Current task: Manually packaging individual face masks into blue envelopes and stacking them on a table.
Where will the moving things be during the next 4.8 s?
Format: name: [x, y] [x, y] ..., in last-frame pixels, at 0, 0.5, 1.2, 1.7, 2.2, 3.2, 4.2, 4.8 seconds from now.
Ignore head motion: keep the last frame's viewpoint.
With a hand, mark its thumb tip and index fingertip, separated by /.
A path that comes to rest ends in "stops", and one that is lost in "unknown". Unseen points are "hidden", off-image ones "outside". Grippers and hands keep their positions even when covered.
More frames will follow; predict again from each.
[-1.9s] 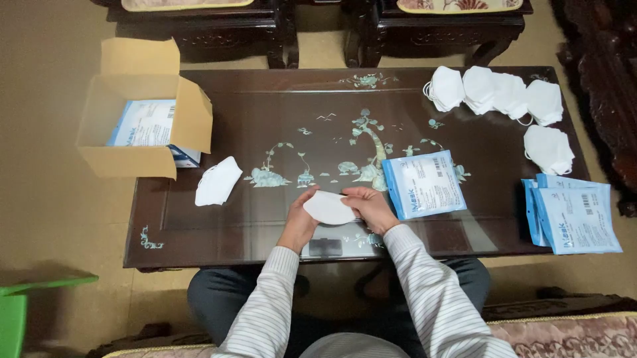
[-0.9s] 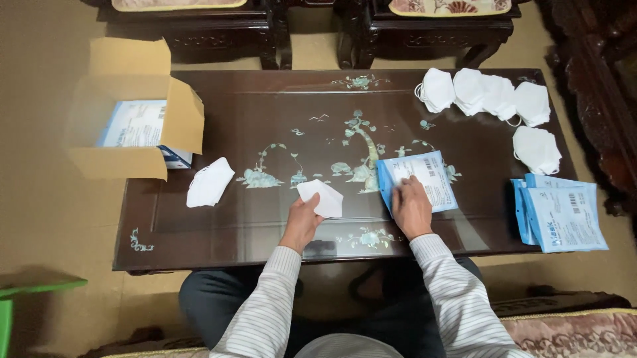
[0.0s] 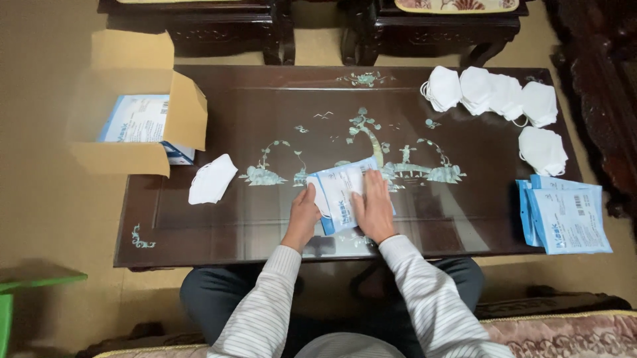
blue and white mask envelope: [348, 196] [348, 192] [349, 194] [349, 194] [425, 182] stops
white folded face mask: [212, 180] [212, 180] [212, 180] [212, 180] [212, 180] [213, 175] [330, 190] [329, 182]
left hand: [316, 177]/[323, 184] [356, 186]/[346, 187] [347, 186]/[337, 187] [298, 188]/[294, 187] [302, 192]/[301, 190] [217, 189]/[200, 190] [317, 189]/[316, 189] [326, 192]/[322, 193]
right hand: [354, 193]/[366, 171] [352, 196]/[363, 172] [346, 199]/[353, 176] [342, 201]/[353, 176] [420, 186]/[430, 168] [416, 184]/[426, 167] [396, 185]/[411, 168] [332, 191]/[333, 195]

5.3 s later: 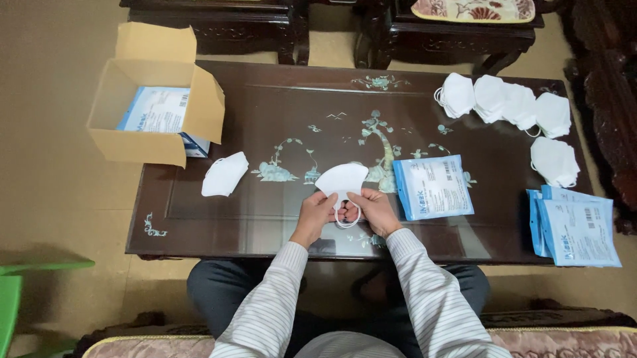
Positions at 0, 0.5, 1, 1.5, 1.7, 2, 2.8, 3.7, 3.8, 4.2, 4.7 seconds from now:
blue and white mask envelope: [433, 187] [433, 187] [433, 187] [433, 187] [435, 186] [428, 188] [359, 195] stops
white folded face mask: [341, 181] [343, 195] [338, 199] [342, 199] [345, 201] [349, 206] [335, 196] hidden hidden hidden hidden
left hand: [340, 193]/[338, 194] [339, 205]/[339, 201] [321, 185]/[333, 185] [341, 190]/[336, 190] [343, 192]/[339, 193] [347, 195]/[344, 195] [329, 173]/[336, 180] [358, 189]/[347, 188] [359, 188]/[347, 188] [360, 187]/[348, 188] [321, 189]/[310, 185]
right hand: [345, 195]/[345, 197] [362, 178]/[347, 193] [349, 193]/[352, 189] [407, 185]/[420, 175] [403, 194]/[421, 183] [411, 195]/[416, 195] [361, 194]/[373, 174] [355, 201]/[363, 177] stops

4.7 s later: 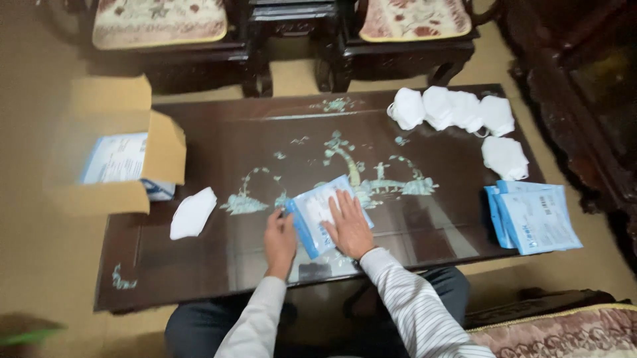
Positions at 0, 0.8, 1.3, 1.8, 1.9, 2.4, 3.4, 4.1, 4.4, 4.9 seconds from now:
blue and white mask envelope: [327, 215] [396, 198] stops
white folded face mask: [192, 213] [192, 213] [193, 210] [192, 211] [194, 207] [306, 207] [299, 205] [301, 220] stops
left hand: [290, 215]/[280, 212] [287, 217]/[289, 211] [196, 223]/[172, 221] [195, 223]/[180, 224] [203, 215]/[196, 221] [296, 214]/[297, 215] [304, 216]/[301, 216] [260, 204]/[293, 202] [300, 211]/[299, 212] [301, 213]/[301, 212]
right hand: [322, 223]/[329, 197] [392, 202]/[399, 182] [390, 203]/[396, 185] [389, 201]/[396, 183] [389, 201]/[396, 184] [387, 203]/[401, 183] [308, 216]/[309, 218] [316, 213]/[318, 208] [326, 207]/[330, 204] [370, 209]/[380, 203]

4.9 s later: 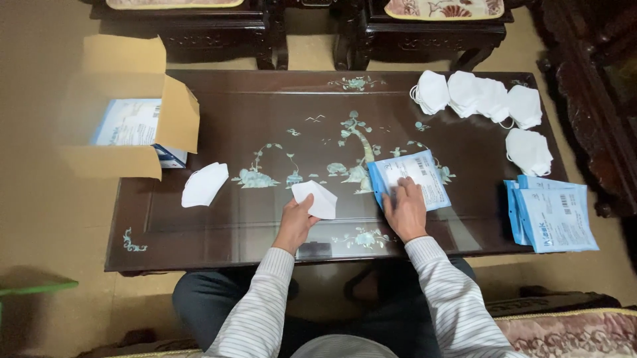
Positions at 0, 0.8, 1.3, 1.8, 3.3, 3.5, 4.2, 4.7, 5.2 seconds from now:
blue and white mask envelope: [409, 184] [351, 193] [341, 197] [341, 195] [376, 189] [410, 186] stops
white folded face mask: [204, 185] [204, 185] [204, 185] [204, 185] [204, 185] [204, 185] [205, 182] [205, 182] [292, 187]
left hand: [313, 193]/[313, 193] [321, 197]/[316, 198] [316, 176]/[328, 184] [343, 188]/[335, 191] [303, 196]/[307, 194] [304, 196]/[307, 190] [201, 196]/[180, 190] [199, 196]/[184, 192] [276, 191]/[273, 187]
right hand: [382, 195]/[393, 190] [336, 203]/[340, 202] [343, 201]/[354, 176] [340, 203]/[349, 177] [373, 197]/[378, 176] [406, 192]/[412, 173] [406, 192]/[414, 174] [404, 189]/[413, 172] [375, 182]/[377, 169]

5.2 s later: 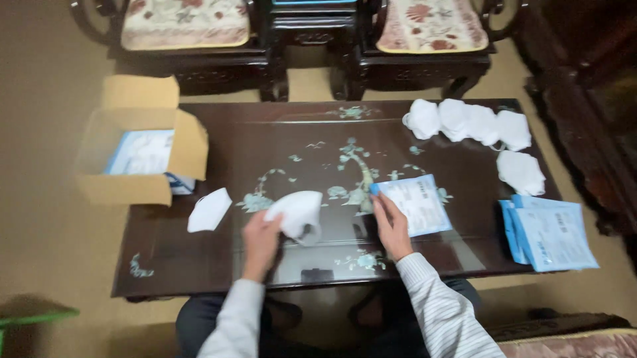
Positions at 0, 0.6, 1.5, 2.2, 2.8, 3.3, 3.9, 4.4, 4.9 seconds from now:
blue and white mask envelope: [411, 207] [411, 207] [411, 207] [409, 205] [379, 208] [345, 210] [339, 218] [342, 214] [342, 212]
white folded face mask: [296, 212] [314, 205] [319, 225] [318, 218] [342, 226] hidden hidden hidden hidden
left hand: [280, 216]/[277, 213] [314, 209]/[313, 213] [313, 222]/[314, 215] [319, 210]/[315, 209] [342, 221]/[335, 220] unknown
right hand: [376, 206]/[377, 193] [324, 213]/[324, 215] [328, 217]/[327, 213] [384, 208]/[396, 199] [366, 225]/[368, 217] [336, 209]/[342, 207] [346, 225]/[349, 207] [340, 222]/[344, 200] [340, 222]/[342, 201]

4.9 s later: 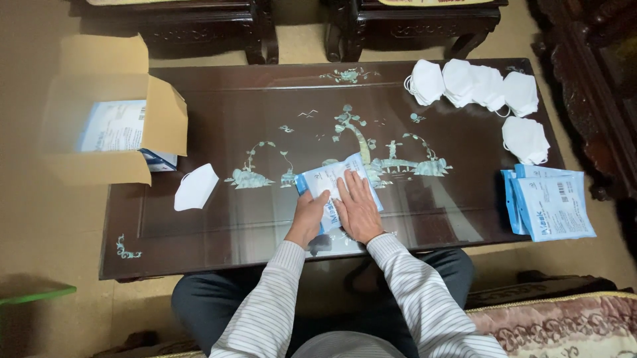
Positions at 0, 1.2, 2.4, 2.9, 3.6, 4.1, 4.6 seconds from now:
blue and white mask envelope: [336, 192] [410, 181] [410, 181] [410, 181] [410, 181] [410, 181] [390, 184]
white folded face mask: [195, 188] [196, 185] [322, 183] [320, 182] [319, 195] [321, 198] [337, 203]
left hand: [340, 184]/[324, 185] [223, 191]/[210, 186] [319, 190]/[316, 192] [318, 196]/[317, 195] [316, 185]/[315, 187] [321, 189]/[317, 191] [336, 194]/[336, 195]
right hand: [335, 201]/[337, 178] [407, 186]/[412, 169] [326, 187]/[327, 194] [329, 193]/[328, 195] [331, 189]/[337, 184] [379, 188]/[398, 175] [379, 190]/[383, 189]

